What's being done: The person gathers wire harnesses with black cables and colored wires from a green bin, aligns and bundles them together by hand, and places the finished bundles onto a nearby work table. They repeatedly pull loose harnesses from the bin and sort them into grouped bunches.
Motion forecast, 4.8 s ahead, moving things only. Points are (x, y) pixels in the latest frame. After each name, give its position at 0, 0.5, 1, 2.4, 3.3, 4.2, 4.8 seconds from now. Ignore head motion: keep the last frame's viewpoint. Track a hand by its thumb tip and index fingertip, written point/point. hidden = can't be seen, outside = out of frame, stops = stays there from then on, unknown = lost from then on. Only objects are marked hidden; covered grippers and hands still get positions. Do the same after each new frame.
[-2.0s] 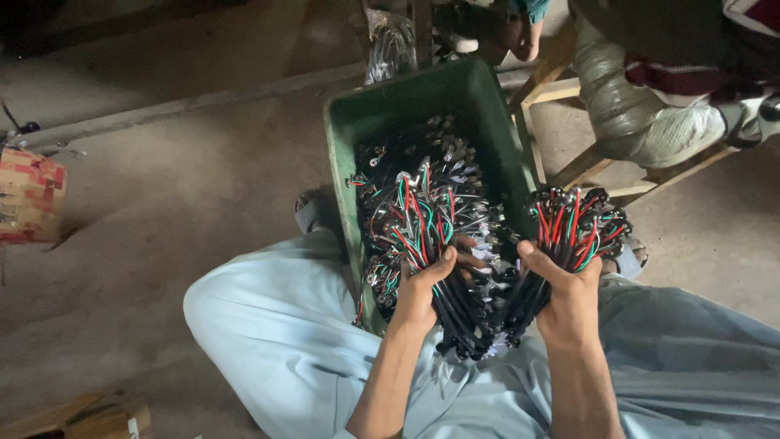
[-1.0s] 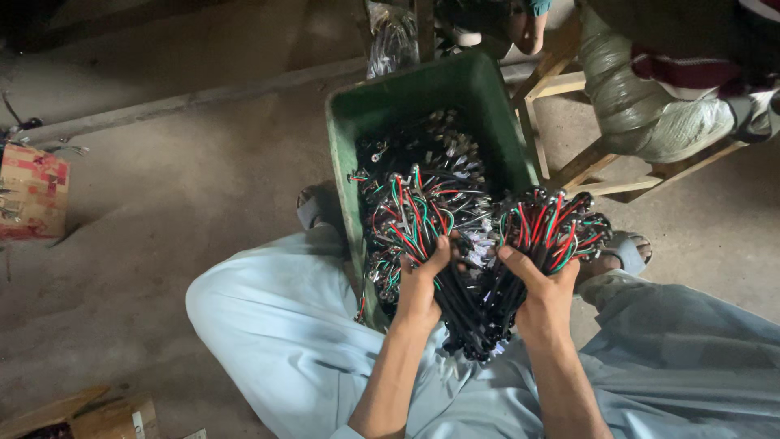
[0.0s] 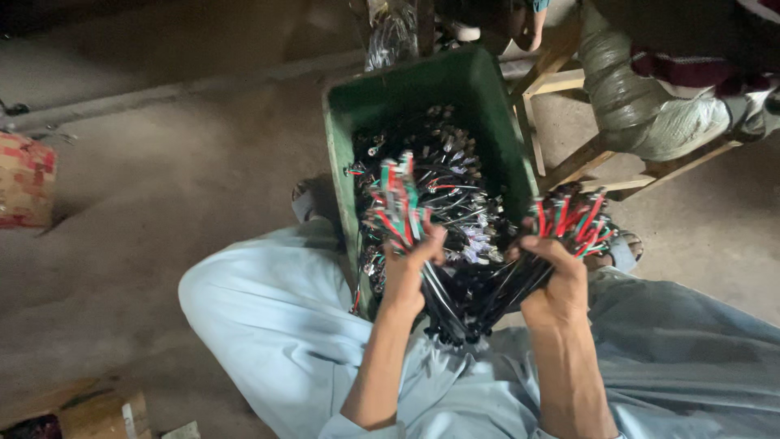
large bundle of black wire harnesses: (542, 260) (631, 277) (587, 271) (652, 302) (598, 291) (597, 260) (575, 243)
small bundle of black wire harnesses: (418, 254) (338, 256) (439, 272) (440, 257) (441, 275) (439, 267) (447, 265)
left hand: (440, 236)/(431, 227) (326, 233)/(320, 229) (455, 248)/(463, 242) (447, 235)/(448, 237) (441, 246)/(459, 245) (442, 243)/(454, 254) (475, 271)/(457, 252)
right hand: (530, 239)/(535, 219) (684, 256)/(685, 259) (560, 257)/(570, 248) (672, 282)/(675, 293) (589, 260)/(585, 258) (533, 275)/(562, 250) (524, 240)/(540, 235)

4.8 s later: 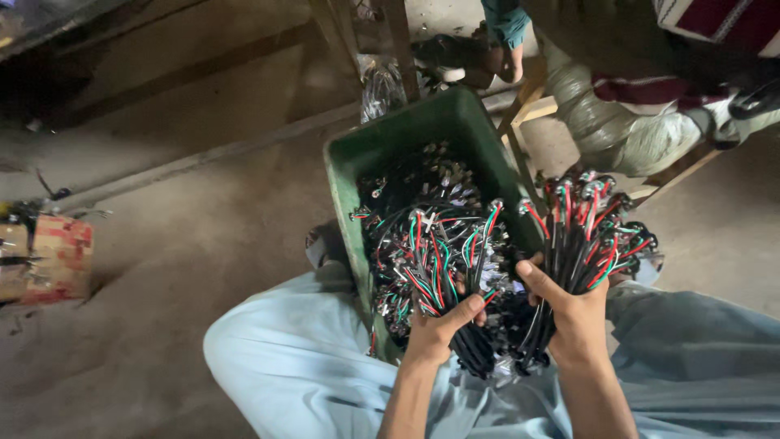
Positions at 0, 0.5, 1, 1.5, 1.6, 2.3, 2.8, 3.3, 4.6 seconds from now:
large bundle of black wire harnesses: (570, 266) (572, 268) (557, 264) (544, 267) (537, 270) (623, 273) (628, 277) (568, 281) (572, 294)
small bundle of black wire harnesses: (451, 299) (471, 305) (467, 300) (452, 296) (455, 296) (412, 297) (390, 289) (416, 280) (339, 236)
left hand: (478, 302)/(459, 285) (505, 317)/(489, 300) (497, 308)/(490, 293) (468, 290)/(468, 282) (473, 294)/(473, 285) (400, 265)/(401, 256) (402, 269)/(393, 263) (439, 274)/(438, 275) (360, 231)/(349, 219)
right hand: (520, 268)/(535, 261) (524, 278)/(531, 256) (517, 281)/(532, 260) (501, 282)/(516, 261) (492, 286)/(505, 268) (607, 250)/(604, 250) (583, 264)/(616, 245) (561, 252)/(562, 249) (546, 274)/(555, 261)

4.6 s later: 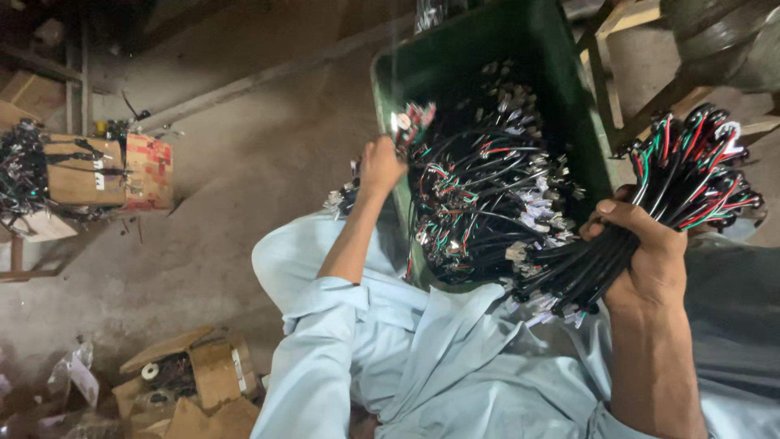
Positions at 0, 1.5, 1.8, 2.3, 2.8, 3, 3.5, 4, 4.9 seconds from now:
large bundle of black wire harnesses: (636, 232) (574, 209) (553, 210) (559, 211) (578, 213) (581, 209) (550, 218) (564, 213) (610, 229)
small bundle of black wire harnesses: (384, 161) (481, 216) (479, 209) (477, 206) (496, 219) (470, 208) (472, 216) (475, 217) (459, 205)
left hand: (406, 157)/(395, 143) (500, 220)/(500, 208) (502, 204)/(499, 191) (502, 201)/(498, 197) (524, 226)/(519, 210) (492, 194)/(492, 192) (488, 200)/(484, 193) (489, 207)/(481, 197) (485, 195)/(485, 196)
right hand: (608, 208)/(623, 193) (530, 231)/(546, 205) (515, 229)/(523, 207) (513, 224)/(539, 191) (525, 215)/(551, 190) (532, 216)/(559, 187) (498, 224)/(522, 197) (516, 225)/(543, 192) (587, 228)/(592, 214)

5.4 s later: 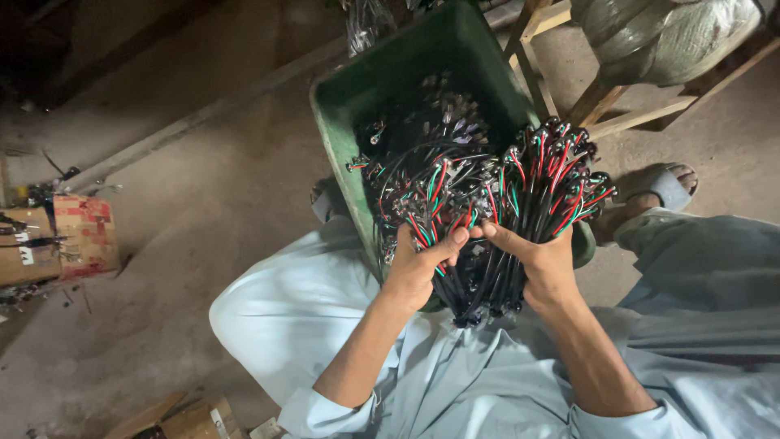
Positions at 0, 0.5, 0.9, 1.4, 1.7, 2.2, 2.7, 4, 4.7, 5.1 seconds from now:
large bundle of black wire harnesses: (534, 219) (521, 224) (509, 226) (505, 238) (475, 253) (539, 225) (536, 228) (522, 234) (523, 228) (526, 227)
small bundle of black wire harnesses: (439, 244) (441, 239) (432, 238) (412, 236) (421, 242) (412, 228) (424, 231) (449, 244) (453, 244) (447, 247)
left hand: (464, 234)/(466, 223) (454, 226)/(460, 223) (448, 222)/(452, 219) (411, 220)/(422, 222) (409, 217)/(433, 206) (421, 214)/(424, 213) (427, 209)/(448, 201) (458, 232)/(456, 223) (474, 245)/(470, 237) (450, 254)/(446, 233)
right hand: (484, 232)/(502, 198) (474, 235)/(494, 204) (458, 249)/(481, 211) (458, 267)/(476, 225) (428, 278)/(440, 248) (491, 235)/(524, 203) (483, 243)/(511, 211) (470, 254)/(494, 216) (478, 262)/(504, 208) (475, 255)/(493, 218)

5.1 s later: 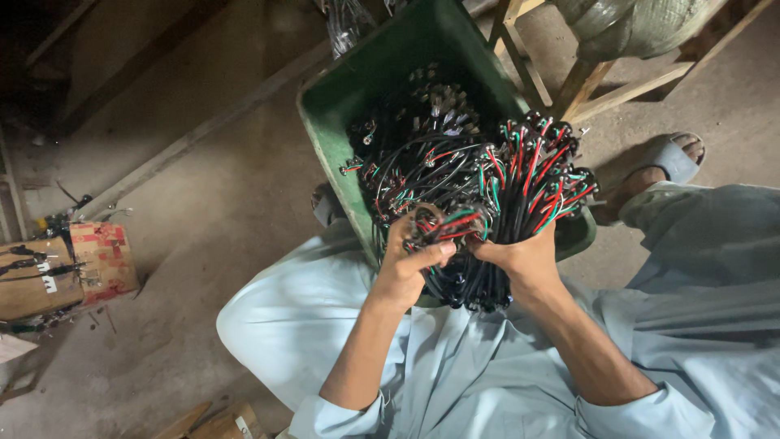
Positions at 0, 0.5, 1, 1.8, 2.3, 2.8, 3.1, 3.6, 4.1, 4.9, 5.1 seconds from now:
large bundle of black wire harnesses: (518, 213) (542, 207) (511, 222) (525, 216) (516, 221) (526, 214) (525, 210) (518, 215) (530, 215) (518, 216) (520, 215)
small bundle of black wire harnesses: (441, 240) (394, 232) (423, 229) (423, 224) (433, 224) (448, 226) (435, 225) (422, 216) (425, 216) (399, 217) (380, 214)
left hand: (444, 247)/(439, 227) (395, 209)/(382, 198) (451, 227)/(434, 220) (444, 212)/(438, 206) (457, 217)/(452, 209) (470, 232)/(474, 216) (444, 221)/(456, 203) (429, 209)/(437, 201) (442, 219)/(431, 217) (402, 209)/(408, 203) (385, 200)/(386, 197)
right hand: (469, 246)/(484, 207) (495, 234)/(526, 177) (463, 248)/(481, 196) (474, 237)/(497, 194) (463, 234)/(487, 199) (485, 218)/(511, 187) (465, 236)/(486, 195) (466, 243)/(486, 203) (477, 235)/(498, 195) (468, 239)/(486, 205) (470, 240)/(489, 198)

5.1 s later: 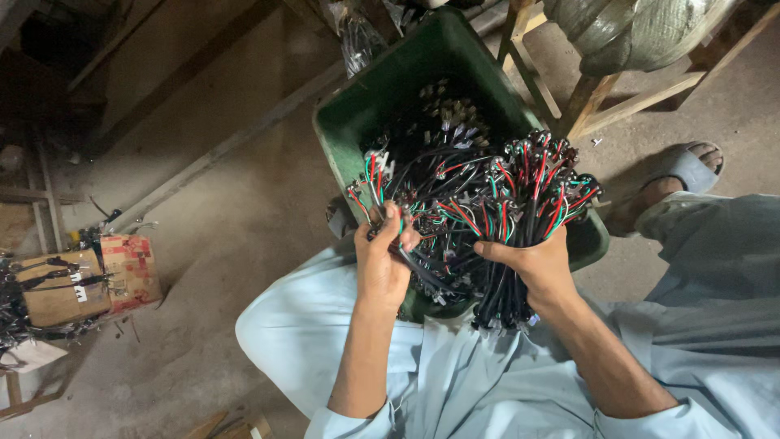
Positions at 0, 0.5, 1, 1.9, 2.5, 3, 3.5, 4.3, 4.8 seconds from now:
large bundle of black wire harnesses: (526, 226) (494, 239) (515, 226) (493, 235) (530, 224) (509, 226) (500, 234) (489, 236) (548, 204)
small bundle of black wire harnesses: (390, 226) (437, 236) (450, 224) (436, 222) (467, 243) (423, 243) (422, 247) hidden hidden
left hand: (395, 212)/(396, 209) (453, 237)/(444, 216) (468, 221)/(477, 225) (415, 214)/(449, 190) (489, 259)/(462, 196) (437, 219)/(453, 219) (412, 212)/(431, 224) (428, 217)/(454, 206) (513, 284)/(499, 200)
right hand: (477, 250)/(496, 209) (459, 263)/(468, 225) (478, 239)/(496, 205) (444, 270)/(467, 225) (486, 247)/(503, 202) (467, 253)/(480, 213) (460, 270)/(484, 202) (449, 273)/(465, 218) (505, 235)/(522, 185)

